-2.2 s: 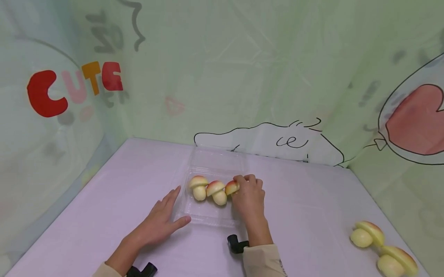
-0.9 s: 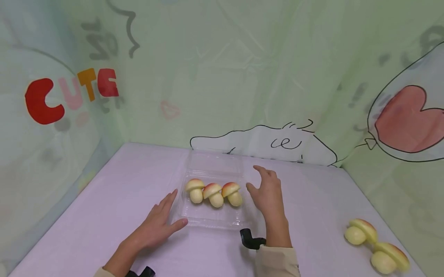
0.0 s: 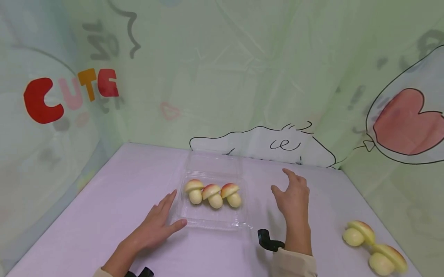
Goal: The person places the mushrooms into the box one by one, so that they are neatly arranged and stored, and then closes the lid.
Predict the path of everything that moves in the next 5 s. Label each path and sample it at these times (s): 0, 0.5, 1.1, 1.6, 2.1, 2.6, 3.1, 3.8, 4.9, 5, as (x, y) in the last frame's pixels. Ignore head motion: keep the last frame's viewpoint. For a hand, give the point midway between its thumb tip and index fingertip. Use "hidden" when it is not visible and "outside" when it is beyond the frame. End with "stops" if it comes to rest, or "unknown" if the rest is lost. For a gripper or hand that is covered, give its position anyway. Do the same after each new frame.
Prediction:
cream toy mushroom with red cap: (359, 234) (359, 234) (359, 234) (359, 234) (358, 232) (358, 230) (357, 229) (354, 227) (341, 201) (339, 198)
right hand: (290, 179) (307, 183) (325, 188) (342, 195) (355, 209) (366, 218) (365, 221) (361, 221) (353, 196) (350, 195)

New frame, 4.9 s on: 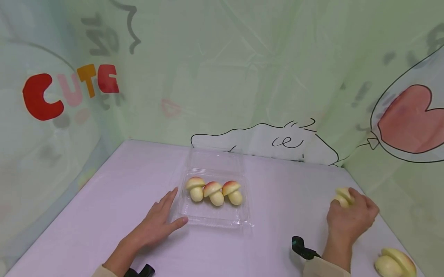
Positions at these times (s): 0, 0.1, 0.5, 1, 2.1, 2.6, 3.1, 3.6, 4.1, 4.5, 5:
cream toy mushroom with red cap: (344, 200) (342, 197) (331, 190) (317, 183) (282, 174) (259, 173) (233, 179) (212, 198) (207, 204) (207, 205) (205, 208)
right hand: (356, 195) (353, 194) (342, 187) (327, 180) (289, 172) (265, 173) (240, 181) (219, 200) (217, 204) stops

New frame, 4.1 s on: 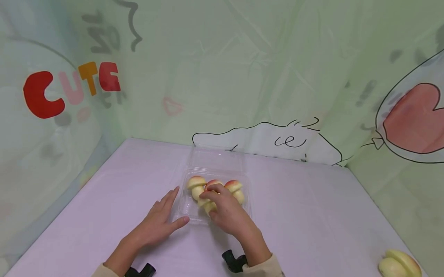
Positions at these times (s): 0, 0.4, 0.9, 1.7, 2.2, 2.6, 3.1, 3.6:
right hand: (218, 204) (217, 203) (215, 204) (229, 190) (263, 178) (284, 176) (310, 182) (342, 186)

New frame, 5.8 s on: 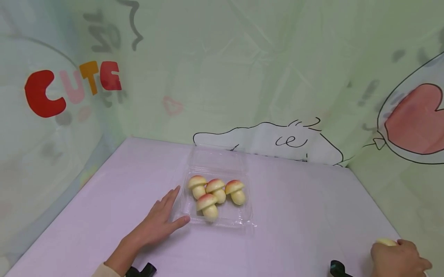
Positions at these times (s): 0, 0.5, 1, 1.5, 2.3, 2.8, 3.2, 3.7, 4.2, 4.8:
cream toy mushroom with red cap: (391, 249) (390, 242) (382, 225) (369, 212) (345, 197) (328, 189) (307, 184) (289, 180) (264, 183) (237, 193)
right hand: (406, 253) (405, 243) (395, 226) (381, 211) (357, 192) (340, 185) (317, 181) (298, 178) (272, 180) (247, 192)

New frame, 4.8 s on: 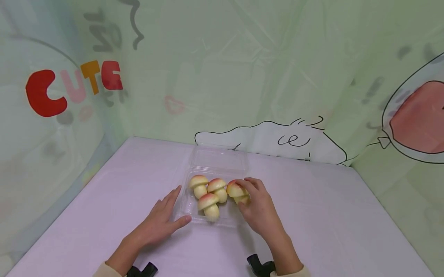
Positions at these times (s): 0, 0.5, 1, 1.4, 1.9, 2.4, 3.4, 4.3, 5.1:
cream toy mushroom with red cap: (238, 193) (233, 201) (232, 204) (231, 206) (230, 208) (232, 211) stops
right hand: (248, 192) (242, 201) (240, 202) (240, 203) (241, 205) (244, 199) (263, 173) stops

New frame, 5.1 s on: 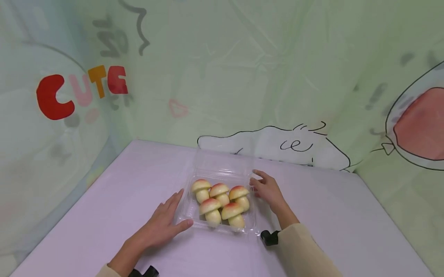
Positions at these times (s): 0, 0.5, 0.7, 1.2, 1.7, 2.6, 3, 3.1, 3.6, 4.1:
clear plastic hinged box lid: (223, 163) (226, 153) (226, 151) (225, 151) (225, 157) (220, 195) (220, 198) (220, 198) (219, 199) (222, 201)
right hand: (262, 175) (261, 175) (262, 176) (263, 175) (264, 178) (266, 187) (265, 190) (265, 190) (266, 197) (269, 206)

